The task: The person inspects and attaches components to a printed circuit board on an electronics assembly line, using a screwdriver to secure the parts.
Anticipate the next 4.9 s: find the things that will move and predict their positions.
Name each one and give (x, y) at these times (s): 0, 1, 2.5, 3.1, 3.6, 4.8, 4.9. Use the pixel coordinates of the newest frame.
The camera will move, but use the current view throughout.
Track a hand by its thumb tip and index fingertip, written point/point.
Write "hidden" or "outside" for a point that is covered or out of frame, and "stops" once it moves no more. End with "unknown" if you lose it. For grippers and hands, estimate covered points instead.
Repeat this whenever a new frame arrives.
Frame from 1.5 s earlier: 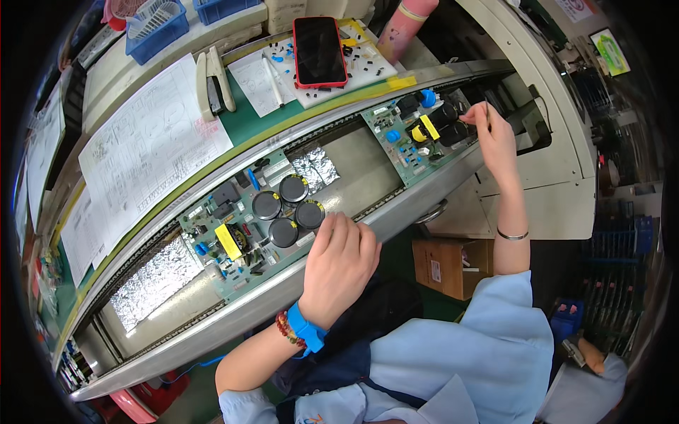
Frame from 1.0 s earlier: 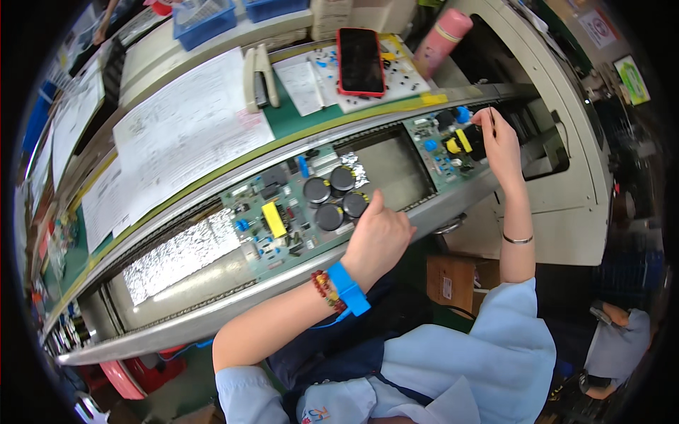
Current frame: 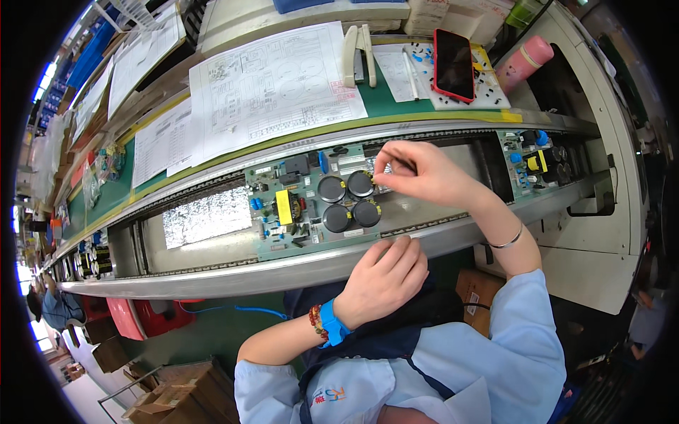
metal tweezers: (401, 162) (393, 203) (462, 135) (509, 151) (534, 158) (553, 145) (553, 145)
left hand: (418, 268)/(417, 254) (353, 276)/(356, 266) (353, 265)/(364, 251) (350, 268)/(360, 253) (362, 264)/(366, 248) (401, 242)/(402, 220) (400, 241)/(401, 220)
right hand: (380, 179)/(386, 174) (391, 197)/(369, 179) (448, 136)/(438, 139) (512, 157)/(507, 147) (537, 165)/(535, 157) (553, 144)/(547, 138) (547, 143)/(541, 138)

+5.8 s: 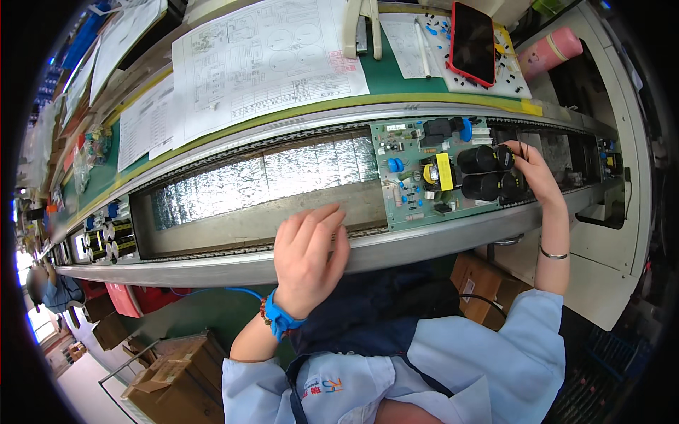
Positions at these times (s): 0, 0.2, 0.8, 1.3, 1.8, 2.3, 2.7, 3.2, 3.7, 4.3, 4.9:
metal tweezers: (522, 151) (508, 148) (441, 148) (446, 145) (451, 144) (458, 141) (464, 140) (466, 140) (465, 142) stops
green circuit board with four black capacitors: (442, 171) (414, 173) (325, 187) (335, 183) (350, 180) (359, 176) (359, 177) (358, 176) (364, 175) (366, 177) (368, 178)
left hand: (338, 230)/(342, 213) (322, 221)/(323, 205) (261, 211)/(266, 186) (272, 210)/(281, 186) (264, 174)/(271, 153) (276, 168)/(289, 149) (272, 165)/(289, 141) (281, 170)/(301, 150) (278, 170)/(293, 146) (284, 167)/(299, 141) (302, 184)/(323, 155)
right hand: (508, 156)/(498, 146) (493, 154)/(483, 147) (429, 154)/(416, 156) (430, 152)/(417, 157) (440, 151)/(432, 156) (448, 148)/(442, 154) stops

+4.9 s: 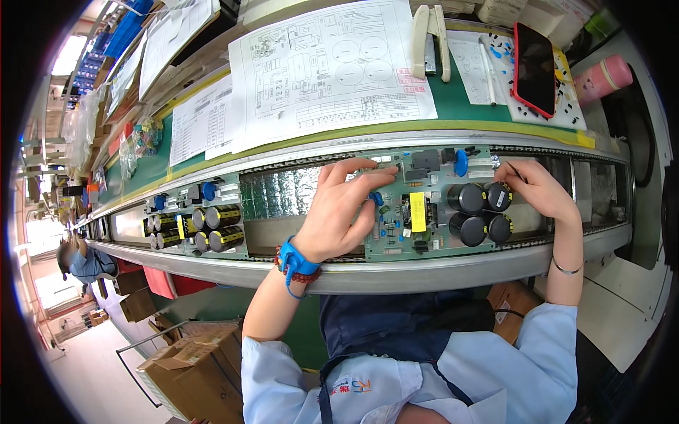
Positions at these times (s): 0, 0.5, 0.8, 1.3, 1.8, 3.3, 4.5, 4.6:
metal tweezers: (516, 172) (515, 172) (514, 172) (515, 174) (513, 174) (524, 148) (516, 143) (522, 142)
green circuit board with four black capacitors: (431, 205) (430, 204) (430, 204) (430, 204) (428, 203) (450, 201) (478, 201) (478, 201)
left hand: (365, 202)/(388, 177) (365, 201)/(387, 177) (375, 203)/(397, 174) (369, 196)/(398, 163) (386, 183)/(411, 157) (441, 189)/(464, 158) (379, 281)/(396, 269) (379, 281)/(396, 270)
right hand: (506, 177)/(502, 181) (506, 177)/(502, 182) (506, 177)/(502, 183) (506, 177)/(502, 183) (506, 177)/(501, 184) (512, 148)/(503, 147) (498, 158)/(533, 155) (499, 161)/(533, 153)

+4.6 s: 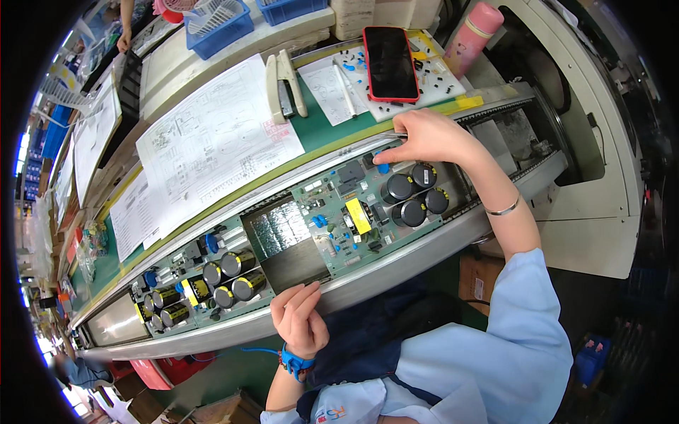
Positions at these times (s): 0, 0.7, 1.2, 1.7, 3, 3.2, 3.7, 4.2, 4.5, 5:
metal tweezers: (397, 136) (427, 131) (404, 148) (422, 140) (361, 154) (341, 200) (354, 194) (386, 194) (400, 189) (416, 177)
left hand: (309, 306)/(316, 293) (312, 308)/(319, 296) (316, 315)/(320, 304) (318, 314)/(323, 303) (334, 303)/(335, 294) (333, 304)/(335, 295) (331, 308)/(335, 300) (310, 313)/(308, 298) (303, 315)/(300, 300) (312, 299)/(310, 278)
right hand: (378, 163)/(414, 140) (407, 143)/(432, 130) (418, 152)/(403, 124) (429, 145)/(410, 114) (357, 169)/(362, 157) (331, 218)/(338, 206) (338, 206)/(342, 194) (376, 195)/(370, 196) (383, 191)/(380, 192) (400, 176)/(391, 175)

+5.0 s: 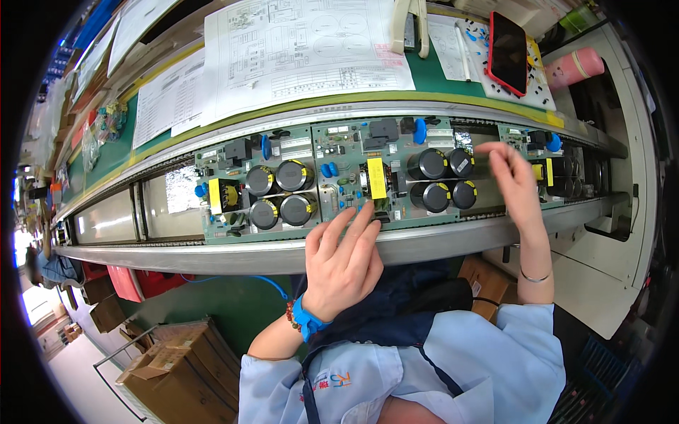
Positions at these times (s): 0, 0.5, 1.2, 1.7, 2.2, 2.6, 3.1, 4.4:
metal tweezers: (507, 161) (488, 205) (471, 209) (483, 212) (494, 215) (564, 202) (546, 179) (545, 170)
left hand: (363, 247)/(374, 222) (394, 249)/(405, 221) (384, 252)/(400, 229) (378, 253)/(398, 234) (382, 255)/(404, 239) (393, 264)/(410, 244) (422, 248)/(432, 237) (463, 220)/(464, 210)
right hand: (495, 154)/(483, 150) (514, 194)/(491, 197) (453, 214)/(453, 205) unknown

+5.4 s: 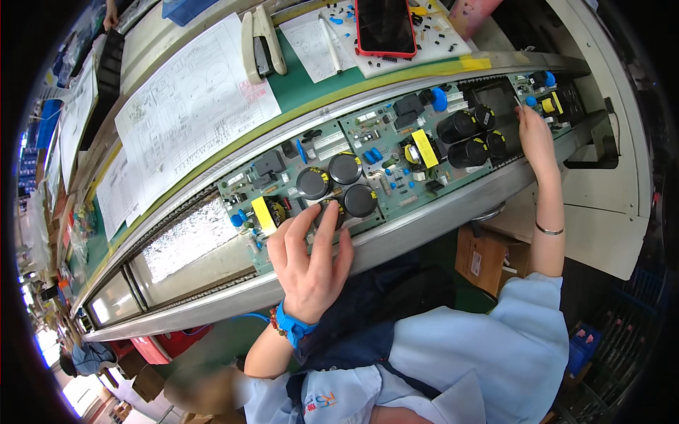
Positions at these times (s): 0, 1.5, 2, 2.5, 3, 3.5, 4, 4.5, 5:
metal tweezers: (519, 103) (511, 113) (460, 117) (394, 159) (380, 162) (389, 157) (391, 156) (394, 153) (398, 132)
green circuit board with four black capacitors: (420, 147) (444, 138) (361, 171) (269, 214) (258, 217) (269, 213) (274, 211) (279, 209) (286, 205)
left hand: (336, 232)/(335, 205) (318, 272)/(324, 255) (331, 286)/(333, 271) (265, 268)/(238, 245) (258, 257)/(232, 237) (258, 256)/(236, 236) (259, 234)/(241, 215) (256, 238)/(231, 215) (302, 288)/(300, 280)
right hand: (520, 111)/(521, 115) (502, 109)/(491, 111) (451, 119)/(443, 128) (366, 156)/(360, 164) (350, 160)/(347, 169) (365, 155)/(355, 163) (365, 154)/(356, 164) (370, 152)/(362, 162) (389, 123)/(379, 130)

